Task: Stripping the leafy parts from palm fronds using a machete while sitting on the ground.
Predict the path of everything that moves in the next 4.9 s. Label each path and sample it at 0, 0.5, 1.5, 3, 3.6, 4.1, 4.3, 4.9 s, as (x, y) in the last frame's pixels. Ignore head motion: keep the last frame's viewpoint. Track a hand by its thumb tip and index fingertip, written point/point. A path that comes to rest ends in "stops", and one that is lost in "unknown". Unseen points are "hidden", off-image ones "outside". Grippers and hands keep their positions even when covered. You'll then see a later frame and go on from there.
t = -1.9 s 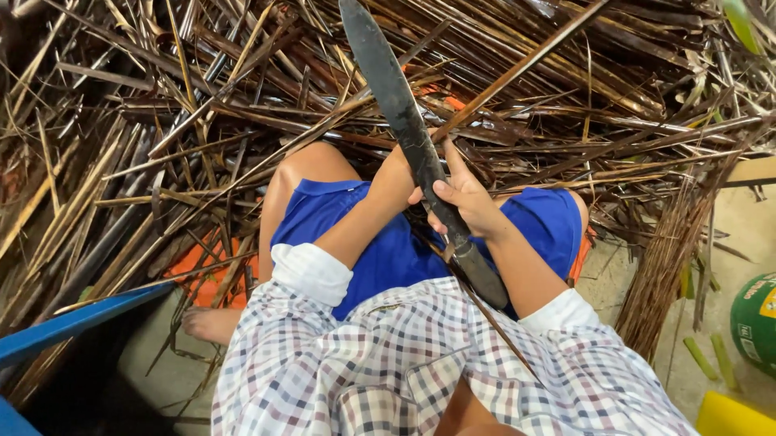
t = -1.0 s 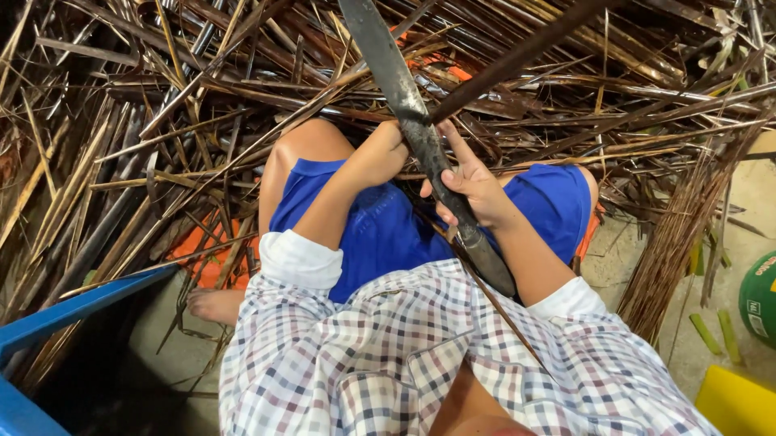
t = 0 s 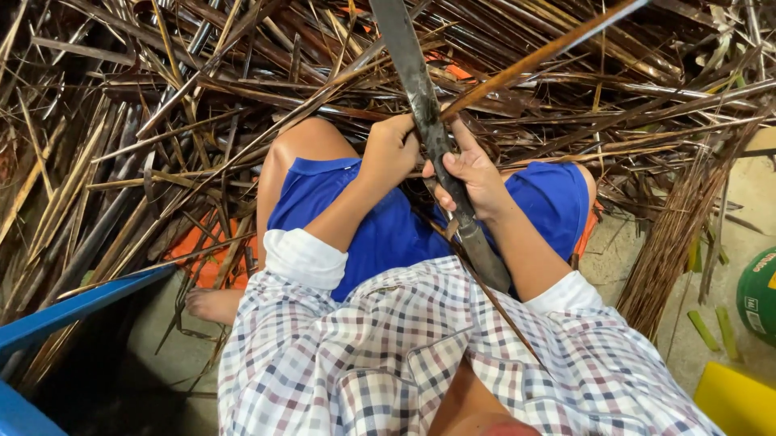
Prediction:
machete: (428, 121) (424, 124) (436, 120) (616, 99) (703, 116) (673, 90) (622, 84) (396, 135)
brown palm leaflet with thin midrib: (533, 59) (483, 46) (518, 61) (464, 84) (305, 82) outside outside outside
left hand: (412, 133)/(426, 134) (422, 123)/(433, 118) (412, 134)/(410, 154) (242, 96)/(264, 83) (143, 127)/(147, 121) (253, 59)/(258, 63) (309, 46)/(306, 39) (375, 95)/(370, 92)
right hand: (446, 157)/(450, 114) (442, 162)/(445, 114) (446, 153)/(461, 105) (600, 111)/(629, 81) (675, 132)/(726, 131) (640, 122)/(662, 115) (600, 133)/(617, 114) (435, 183)/(423, 161)

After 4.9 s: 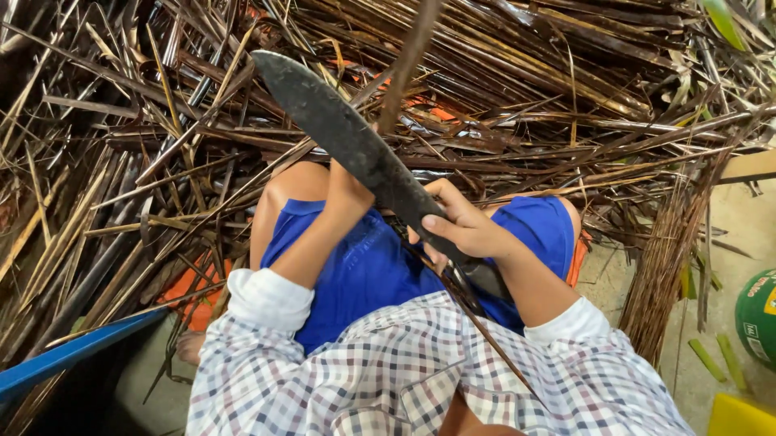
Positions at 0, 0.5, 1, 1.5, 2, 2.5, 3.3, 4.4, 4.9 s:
machete: (386, 177) (388, 194) (395, 185) (397, 186) (397, 184) (396, 186) (396, 186) (417, 168) (426, 168)
brown palm leaflet with thin midrib: (411, 55) (485, 75) (539, 77) (590, 112) (583, 85) (536, 73) (553, 106) (586, 90) (515, 80)
left hand: (367, 139)/(362, 136) (383, 147)/(380, 143) (384, 151)/(383, 146) (383, 157)/(383, 150) (383, 159)/(386, 152) (386, 166)/(392, 158) (389, 174)/(398, 166) (388, 183)/(397, 178) (389, 183)/(395, 180)
right hand: (425, 220)/(412, 200) (404, 212)/(405, 160) (412, 205)/(408, 157) (412, 205)/(409, 158) (411, 205)/(410, 158) (410, 205)/(406, 159) (410, 205)/(406, 160) (429, 189)/(427, 147) (431, 179)/(425, 147)

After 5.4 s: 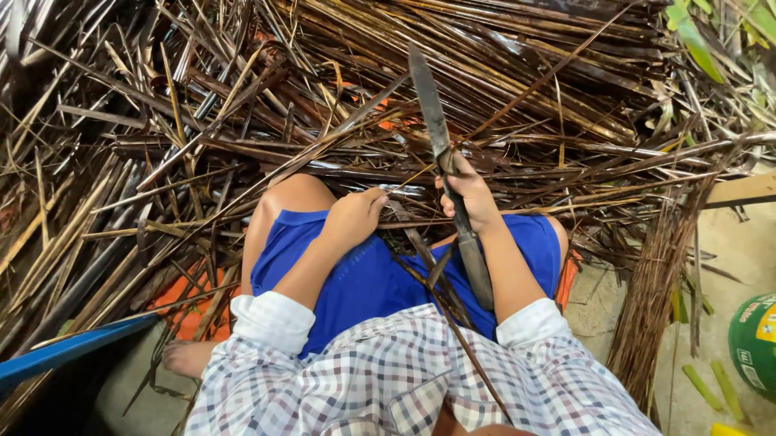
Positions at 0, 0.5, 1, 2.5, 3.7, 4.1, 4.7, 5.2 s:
machete: (449, 172) (471, 171) (472, 172) (381, 192) (484, 156) (496, 156) (536, 147) (485, 153)
brown palm leaflet with thin midrib: (533, 87) (492, 139) (442, 159) (444, 109) (480, 135) (462, 145) (429, 165) (373, 184)
left hand: (384, 198)/(388, 199) (320, 217)/(319, 218) (240, 230)/(244, 234) (381, 183)/(390, 175) (332, 211)/(348, 205) (292, 225)/(303, 220) (199, 219)/(214, 218) (225, 208)/(228, 197)
right hand: (447, 175)/(445, 151) (469, 162)/(471, 141) (471, 162)/(474, 141) (404, 234)/(418, 165) (481, 176)/(497, 119) (497, 176)/(517, 120) (534, 168)/(562, 115) (480, 190)/(497, 137)

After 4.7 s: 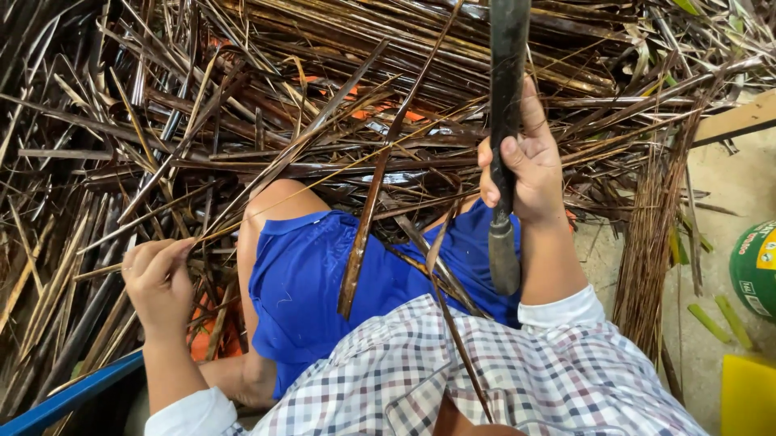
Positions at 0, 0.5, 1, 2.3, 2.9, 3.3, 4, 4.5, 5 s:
machete: (504, 121) (455, 135) (358, 193) (388, 169) (460, 138) (376, 170) (465, 141) (360, 201) (446, 153)
brown palm leaflet with thin midrib: (400, 156) (350, 181) (394, 180) (430, 151) (413, 148) (392, 154) (384, 146) (379, 150) (383, 144)
left hand: (178, 246)/(193, 243) (203, 231)/(203, 220) (353, 201)/(342, 196) (377, 193)/(381, 185) (356, 186)/(363, 183) (345, 181)/(359, 187) (328, 189)/(339, 188) (320, 197)/(335, 198) (329, 187)/(339, 188)
right hand: (505, 144)/(526, 84) (455, 174)/(465, 116) (388, 233)/(373, 181) (413, 224)/(404, 157) (464, 164)/(458, 146) (413, 225)/(400, 206) (465, 169)/(461, 149) (396, 242)/(378, 224) (451, 190)/(444, 169)

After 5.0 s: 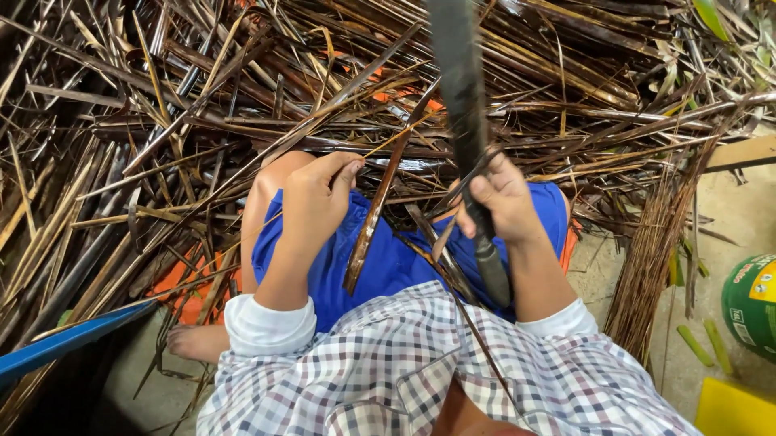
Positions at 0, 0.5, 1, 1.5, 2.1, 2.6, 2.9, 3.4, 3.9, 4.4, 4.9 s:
machete: (470, 145) (380, 182) (481, 139) (440, 199) stops
brown palm leaflet with thin midrib: (415, 125) (406, 131) (416, 111) (448, 176) (623, 197) (673, 303) hidden hidden hidden hidden hidden
brown palm leaflet: hidden hidden hidden hidden hidden hidden hidden (451, 26) (449, 26) (617, 9) (439, 55)
left hand: (355, 161)/(365, 164) (342, 168)/(356, 174) (347, 158)/(351, 156) (372, 189)/(369, 194) (285, 160)/(294, 156) (278, 154)/(279, 158) (293, 145)/(291, 135) (337, 165)/(328, 154) (341, 164)/(333, 157) (353, 167)/(356, 163) (398, 180)/(402, 161)
right hand: (473, 182)/(470, 160) (412, 225)/(396, 206) (477, 157)/(479, 146) (451, 175)/(459, 172) (623, 203)/(617, 192) (650, 343)/(649, 348) (639, 258)/(648, 251) (523, 77)/(522, 62) (538, 86)/(533, 80) (639, 53)/(635, 44) (409, 176)/(409, 160)

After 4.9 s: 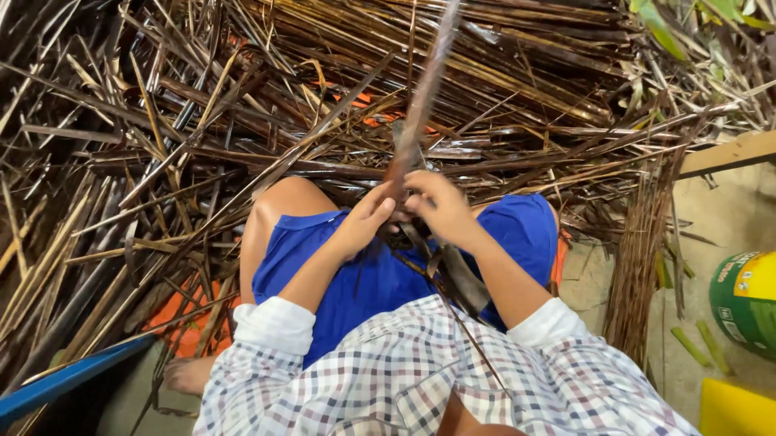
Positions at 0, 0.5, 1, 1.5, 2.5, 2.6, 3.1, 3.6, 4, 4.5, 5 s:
machete: (444, 248) (438, 216) (438, 215) (437, 187) (372, 189) (375, 190) (387, 184) (377, 189) (380, 193) (447, 161) (510, 126)
brown palm leaflet: (427, 85) (365, 78) (354, 82) (359, 99) (406, 100) (405, 99) (496, 110) (436, 106) (441, 116) (453, 117) (468, 135)
left hand: (394, 202)/(397, 184) (371, 192)/(354, 177) (354, 177)/(368, 170) (361, 179)/(375, 178) (356, 200)/(370, 199) (357, 200)/(371, 199) (379, 200)/(389, 199) (386, 192)/(387, 201) (386, 197)/(392, 204) (365, 200)/(375, 206) (300, 230)/(311, 233)
right hand: (405, 198)/(404, 183) (439, 193)/(455, 185) (435, 214)/(435, 201) (456, 221)/(450, 211) (401, 217)/(394, 214) (404, 220)/(398, 216) (402, 202)/(399, 157) (392, 221)/(387, 173) (397, 217)/(392, 171) (449, 166)/(457, 124) (509, 128)/(531, 93)

